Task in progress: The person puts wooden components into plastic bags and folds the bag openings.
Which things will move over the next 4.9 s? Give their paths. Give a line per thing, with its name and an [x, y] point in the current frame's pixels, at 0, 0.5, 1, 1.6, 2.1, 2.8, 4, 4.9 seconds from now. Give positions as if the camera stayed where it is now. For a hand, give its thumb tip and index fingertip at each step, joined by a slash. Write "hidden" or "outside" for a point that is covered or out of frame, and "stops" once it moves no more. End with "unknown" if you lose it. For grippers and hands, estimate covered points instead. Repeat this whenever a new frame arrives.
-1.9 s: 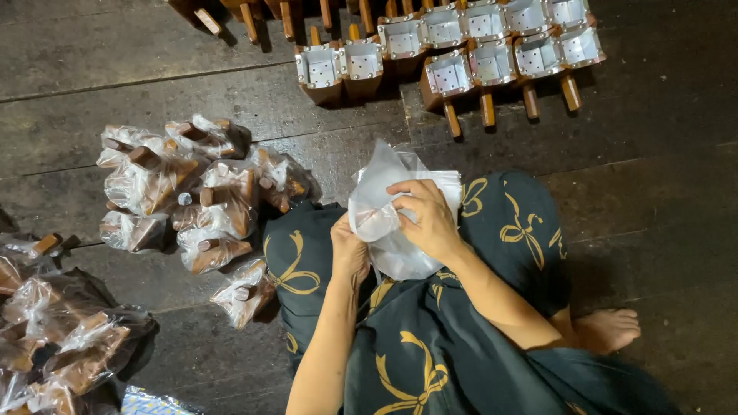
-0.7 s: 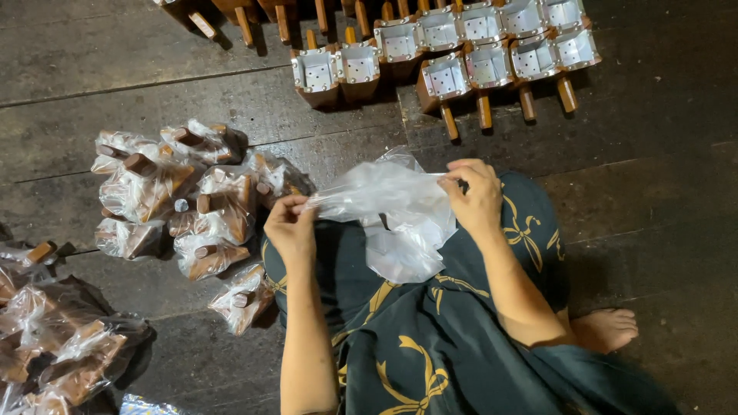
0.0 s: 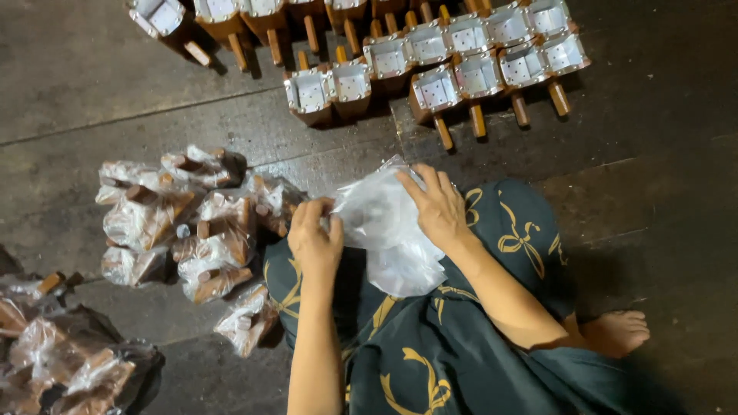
wooden mold with metal top and handle: [435, 95] [434, 93] [429, 121] [377, 226] [374, 214] [394, 212] [404, 211] [401, 215]
clear plastic bag: [375, 207] [374, 212] [377, 216] [357, 220] [357, 218] [378, 215] [397, 205] [395, 212]
left hand: [331, 216]/[331, 208] [363, 227]/[358, 231] [340, 208]/[341, 211] [338, 213]/[341, 214] [331, 224]/[334, 224] [338, 217]/[346, 225] [389, 192]/[389, 178] [386, 198]/[381, 185]
right hand: [418, 191]/[403, 178] [427, 130]/[456, 111] [436, 155]/[433, 156] [406, 228]/[406, 231] [407, 222]/[401, 213] [432, 227]/[447, 220] [392, 187]/[390, 194] [400, 207]/[393, 203]

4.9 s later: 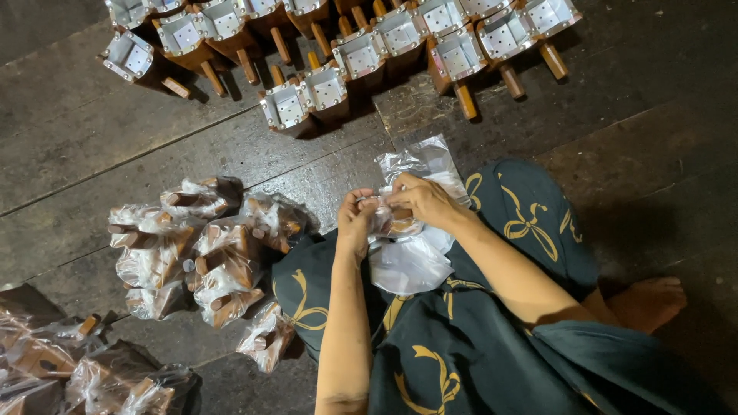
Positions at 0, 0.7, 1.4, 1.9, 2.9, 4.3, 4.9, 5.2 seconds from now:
wooden mold with metal top and handle: [395, 219] [393, 220] [388, 216] [390, 215] [392, 219] [389, 215] [372, 213] [357, 232]
clear plastic bag: [391, 216] [389, 216] [384, 213] [386, 211] [388, 215] [386, 211] [359, 214] [350, 230]
left hand: [379, 203]/[372, 191] [367, 211]/[371, 204] [359, 206]/[366, 203] [378, 199]/[369, 191] [367, 204]/[364, 189] [369, 206]/[361, 195] [396, 221]/[391, 197] [364, 221]/[352, 206]
right hand: [395, 209]/[389, 206] [394, 202]/[392, 197] [415, 178]/[413, 179] [377, 183]/[375, 180] [381, 202]/[379, 199] [396, 197]/[394, 195] [426, 179]/[422, 168] [427, 179]/[423, 170]

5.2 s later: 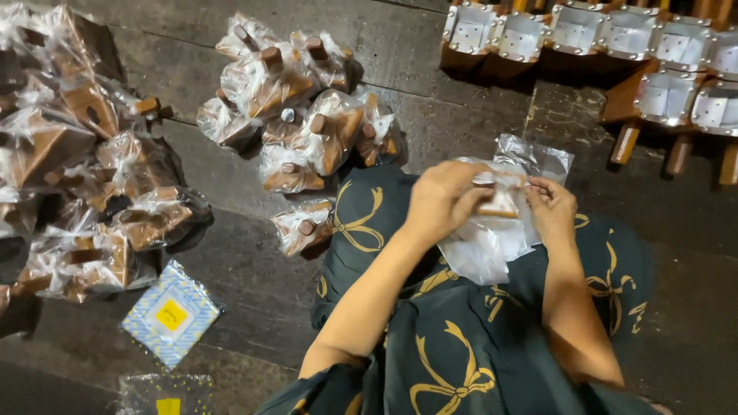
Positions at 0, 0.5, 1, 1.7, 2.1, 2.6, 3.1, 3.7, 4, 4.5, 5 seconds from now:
wooden mold with metal top and handle: [487, 196] [405, 53] [421, 66] [408, 74] stops
clear plastic bag: [484, 190] [407, 49] [422, 62] [404, 71] stops
clear plastic bag: [530, 167] [530, 167] [517, 175] [513, 169] [501, 204] [493, 175] [481, 198] [481, 203] [499, 194] [522, 160] [549, 174]
left hand: [490, 190]/[490, 170] [405, 51]/[397, 29] [419, 61]/[406, 36] [523, 223]/[511, 190] [506, 201]/[504, 213] [409, 174]/[475, 172] [474, 187]/[471, 192] [472, 197]/[465, 193] [471, 174]/[466, 175] [518, 136]/[529, 127] [511, 166]/[519, 153]
right hand: [529, 191]/[531, 180] [524, 190]/[525, 182] [494, 193]/[528, 172] [510, 184]/[506, 186] [518, 195]/[505, 201] [543, 176]/[532, 187] [511, 188]/[516, 188] [511, 199]/[509, 198] [542, 190]/[563, 177] [571, 150]/[556, 143] [630, 197]/[630, 153]

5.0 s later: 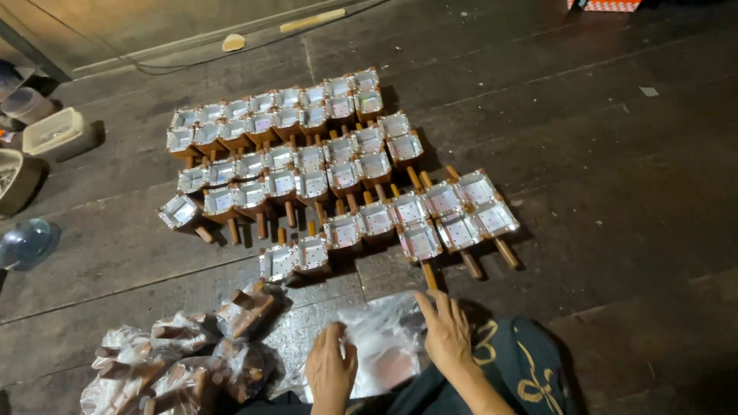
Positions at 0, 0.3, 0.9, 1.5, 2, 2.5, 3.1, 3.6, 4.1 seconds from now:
wooden mold with metal top and handle: [420, 242] [420, 242] [420, 242] [428, 236] [414, 271] [385, 402] [395, 370] [373, 396] [357, 387]
clear plastic bag: [381, 334] [384, 349] [355, 372] [379, 399] [358, 379] [339, 391] [334, 386] [314, 398] [331, 384]
left hand: [346, 346]/[345, 333] [345, 356]/[350, 341] [340, 389]/[338, 374] [359, 412]/[355, 414] [327, 398]/[327, 394] [337, 402]/[337, 399] [317, 414]/[327, 411] [330, 414]/outside outside/[367, 410]
right hand: [443, 323]/[415, 294] [444, 336]/[416, 322] [364, 385]/[371, 374] [419, 274]/[439, 258] [426, 302]/[431, 308] [413, 406]/[394, 345] [416, 400]/[402, 359] [403, 402]/[381, 355] [395, 396]/[388, 351]

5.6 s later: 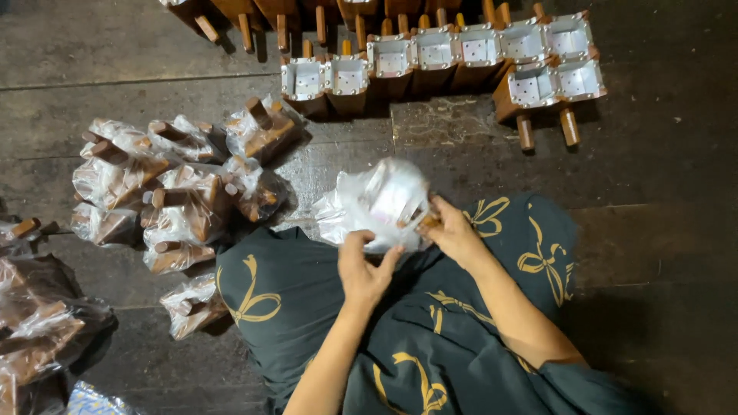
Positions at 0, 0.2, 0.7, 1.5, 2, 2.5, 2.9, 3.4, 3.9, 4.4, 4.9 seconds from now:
wooden mold with metal top and handle: [398, 205] [389, 220] [404, 226] [411, 218] [403, 216] [405, 219] [399, 221] [399, 227] stops
clear plastic bag: [386, 205] [379, 222] [385, 227] [413, 217] [398, 215] [400, 209] [392, 211] [393, 221] [389, 224] stops
left hand: [399, 249]/[373, 236] [409, 243]/[372, 224] [373, 230]/[379, 233] [370, 231]/[369, 233] [372, 204]/[373, 207] [391, 204]/[393, 190] [396, 214]/[379, 189] [385, 210]/[378, 197] [378, 216]/[380, 201] [337, 222]/[345, 213] [349, 210]/[355, 211]
right hand: [414, 232]/[414, 200] [420, 236]/[413, 204] [408, 244]/[412, 214] [475, 188]/[463, 186] [425, 189]/[426, 181] [399, 192]/[398, 186] [399, 192]/[389, 195] [394, 215]/[393, 217] [394, 217]/[385, 210] [422, 206]/[417, 210] [414, 199]/[414, 198]

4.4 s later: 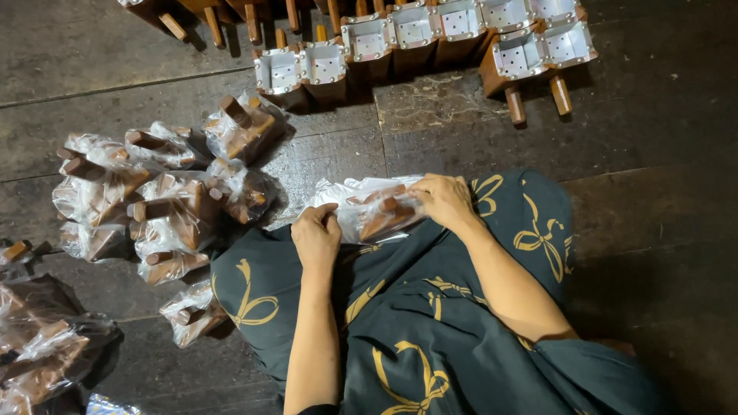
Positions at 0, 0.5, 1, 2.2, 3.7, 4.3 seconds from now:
left hand: [329, 217]/[336, 207] [337, 205]/[344, 205] [372, 197]/[366, 193] [367, 197]/[352, 172] [368, 206]/[367, 209] [363, 202]/[366, 197]
right hand: [413, 192]/[408, 197] [404, 186]/[404, 185] [378, 185]/[378, 188] [380, 205]/[381, 206] [377, 204]/[385, 208] [376, 209]/[379, 198]

